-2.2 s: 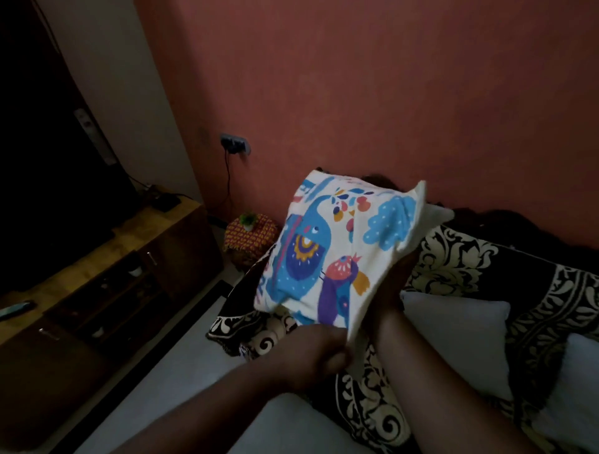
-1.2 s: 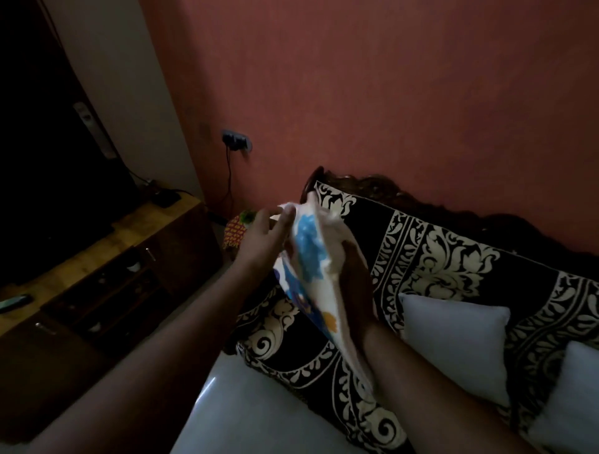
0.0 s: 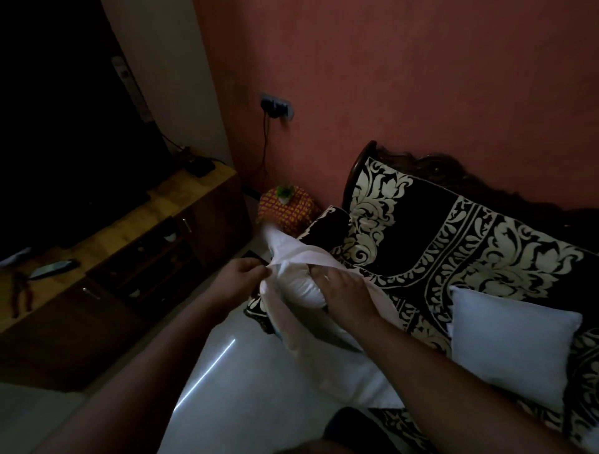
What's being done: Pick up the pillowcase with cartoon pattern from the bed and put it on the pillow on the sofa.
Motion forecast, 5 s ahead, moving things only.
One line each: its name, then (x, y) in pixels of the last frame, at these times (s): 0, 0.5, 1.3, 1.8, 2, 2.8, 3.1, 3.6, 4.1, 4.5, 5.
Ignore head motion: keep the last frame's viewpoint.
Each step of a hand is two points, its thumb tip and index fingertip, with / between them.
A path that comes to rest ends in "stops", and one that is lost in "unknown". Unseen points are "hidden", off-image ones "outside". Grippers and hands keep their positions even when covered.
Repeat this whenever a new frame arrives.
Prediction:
blue elephant and bird pillowcase: (328, 318) (302, 261) (300, 238) (290, 210) (292, 211) (310, 206) (310, 205) (305, 217) (309, 220) (315, 216) (314, 210)
white pillow: (303, 288) (284, 244) (287, 210) (300, 198) (310, 204) hidden hidden hidden hidden hidden hidden
left hand: (267, 270)/(264, 282) (253, 216)/(253, 222) (269, 246)/(278, 233) (289, 187)/(289, 193) (293, 191)/(291, 188) (297, 190)/(280, 193) (295, 186)/(285, 195) (287, 191)/(276, 196) (282, 193)/(269, 194) (302, 166)/(293, 169) (283, 168)/(283, 165)
right hand: (321, 299)/(316, 271) (292, 252)/(288, 230) (293, 223)/(299, 199) (293, 202)/(290, 199) (298, 214)/(305, 222) (339, 178)/(347, 206) (331, 190)/(348, 211) (333, 198)/(346, 214) (341, 204)/(365, 214) (354, 224)/(368, 226) (364, 221)/(372, 219)

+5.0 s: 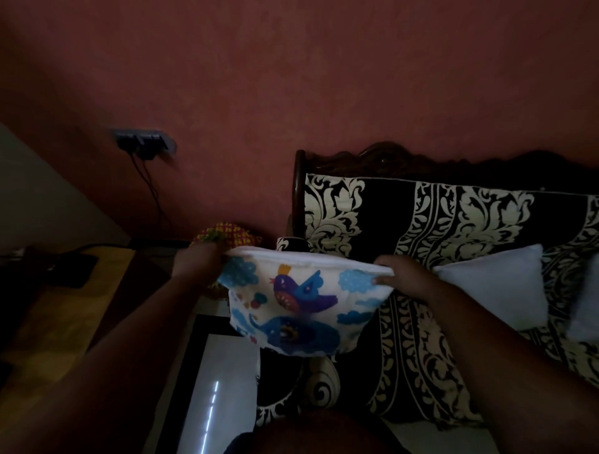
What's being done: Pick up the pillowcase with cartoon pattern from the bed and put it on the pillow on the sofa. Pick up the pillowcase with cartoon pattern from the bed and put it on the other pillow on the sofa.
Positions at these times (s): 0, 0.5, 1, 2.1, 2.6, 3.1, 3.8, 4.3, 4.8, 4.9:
blue elephant and bird pillowcase: (301, 300) (307, 265) (327, 236) (400, 270) (385, 258) (381, 243) (383, 246) (384, 269) stops
left hand: (225, 259)/(221, 253) (219, 212)/(209, 216) (230, 180)/(228, 185) (330, 229)/(324, 232) (326, 238)/(324, 235) (328, 208)/(321, 211) (356, 232)/(342, 233) (420, 294)/(394, 268) outside outside
right hand: (370, 284)/(375, 275) (402, 222)/(401, 227) (447, 196)/(444, 199) (503, 249)/(500, 249) (461, 242)/(458, 245) (446, 219)/(446, 222) (421, 242)/(432, 242) (493, 313)/(511, 309) outside outside

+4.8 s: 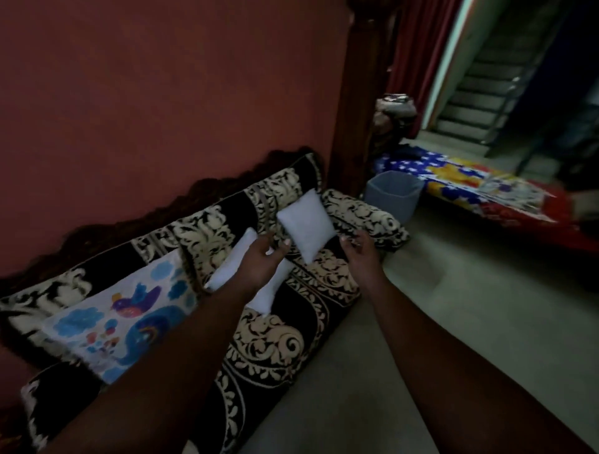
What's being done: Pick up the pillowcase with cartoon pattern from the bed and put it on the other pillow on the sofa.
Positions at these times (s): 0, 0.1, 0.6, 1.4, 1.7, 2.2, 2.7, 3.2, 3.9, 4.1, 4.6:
left hand: (290, 242)/(281, 236) (340, 229)/(325, 220) (494, 205)/(490, 203) (520, 168)/(506, 166) (538, 161)/(524, 158) (543, 150)/(533, 150) (550, 146)/(540, 148) (551, 150)/(539, 151) (529, 168)/(517, 169) (527, 179)/(515, 179) (530, 189)/(519, 190)
right hand: (341, 236)/(354, 232) (384, 228)/(397, 226) (540, 213)/(550, 213) (556, 186)/(565, 192) (569, 179)/(576, 186) (569, 163)/(574, 170) (573, 161)/(579, 167) (573, 161)/(575, 166) (549, 175)/(552, 180) (541, 188)/(544, 193) (532, 201)/(532, 206)

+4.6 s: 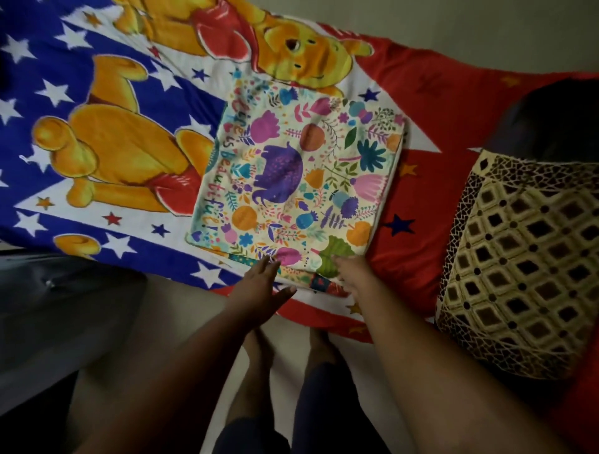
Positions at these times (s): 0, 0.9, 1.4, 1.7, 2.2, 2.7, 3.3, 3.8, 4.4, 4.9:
floral pillowcase with purple elephant: (298, 178) (288, 181) (250, 259) outside hidden hidden hidden hidden hidden outside
left hand: (294, 287)/(278, 255) (284, 304)/(268, 266) (103, 186)/(116, 140) unknown
right hand: (332, 257)/(337, 259) (339, 251)/(347, 264) (98, 41)/(133, 102) unknown

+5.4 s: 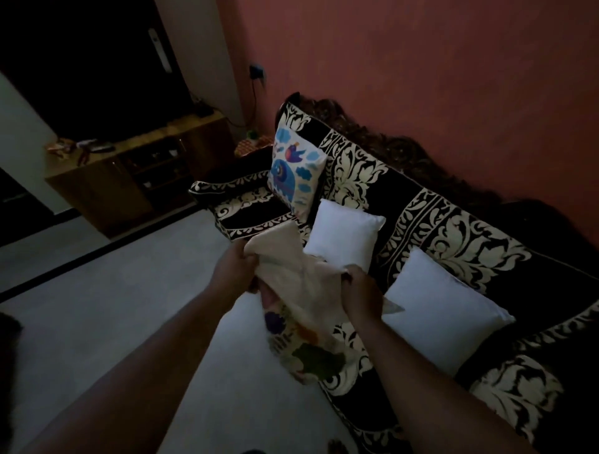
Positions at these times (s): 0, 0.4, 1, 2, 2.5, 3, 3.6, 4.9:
floral pillowcase with purple elephant: (304, 300) (276, 247) (249, 217) (259, 199) (273, 215) (288, 208) (284, 207) (219, 159)
white pillow: (343, 236) (343, 236) (343, 236) (343, 236) (343, 236) (344, 231) (337, 240) (252, 164)
left hand: (252, 258)/(257, 250) (251, 254)/(254, 213) (258, 167)/(261, 171) (233, 173)/(233, 176) (267, 185)/(257, 191) (283, 191)/(275, 200) (274, 185)/(269, 192) (229, 130)/(234, 142)
right hand: (347, 274)/(343, 273) (271, 204)/(266, 207) (258, 208)/(275, 204) (309, 204)/(313, 204) (318, 218)/(326, 218) (336, 218)/(347, 207) (331, 232)/(344, 218) (249, 170)/(267, 142)

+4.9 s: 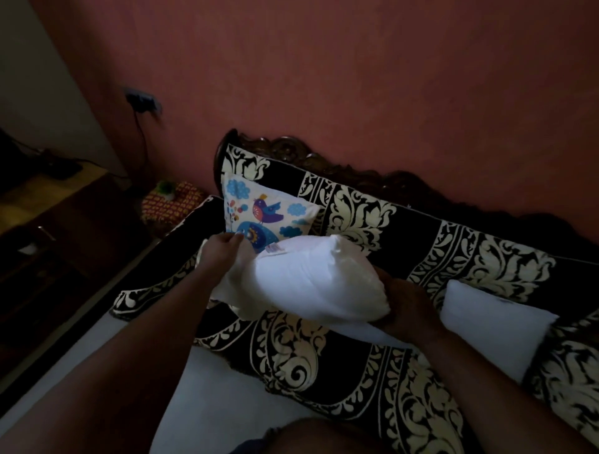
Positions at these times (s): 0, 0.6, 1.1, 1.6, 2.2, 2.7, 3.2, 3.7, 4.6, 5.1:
floral pillowcase with purple elephant: (234, 281) (327, 284) (353, 262) (350, 259) (313, 252) (332, 281) (340, 234) (370, 207) (379, 208) (358, 257)
white pillow: (318, 281) (356, 308) (367, 340) (376, 312) (375, 277) (368, 295) (361, 314) (388, 282) (394, 278) (395, 265)
left hand: (241, 233)/(242, 244) (341, 224)/(338, 236) (382, 266)/(360, 234) (361, 233)/(360, 235) (354, 210)/(355, 211) (353, 227)/(355, 227) (400, 244)/(395, 246) (369, 267)/(352, 262) (430, 228)/(398, 224) (383, 199)/(379, 212)
right hand: (362, 309)/(368, 255) (362, 304)/(356, 264) (362, 288)/(374, 253) (380, 267)/(394, 226) (385, 320)/(414, 289) unknown

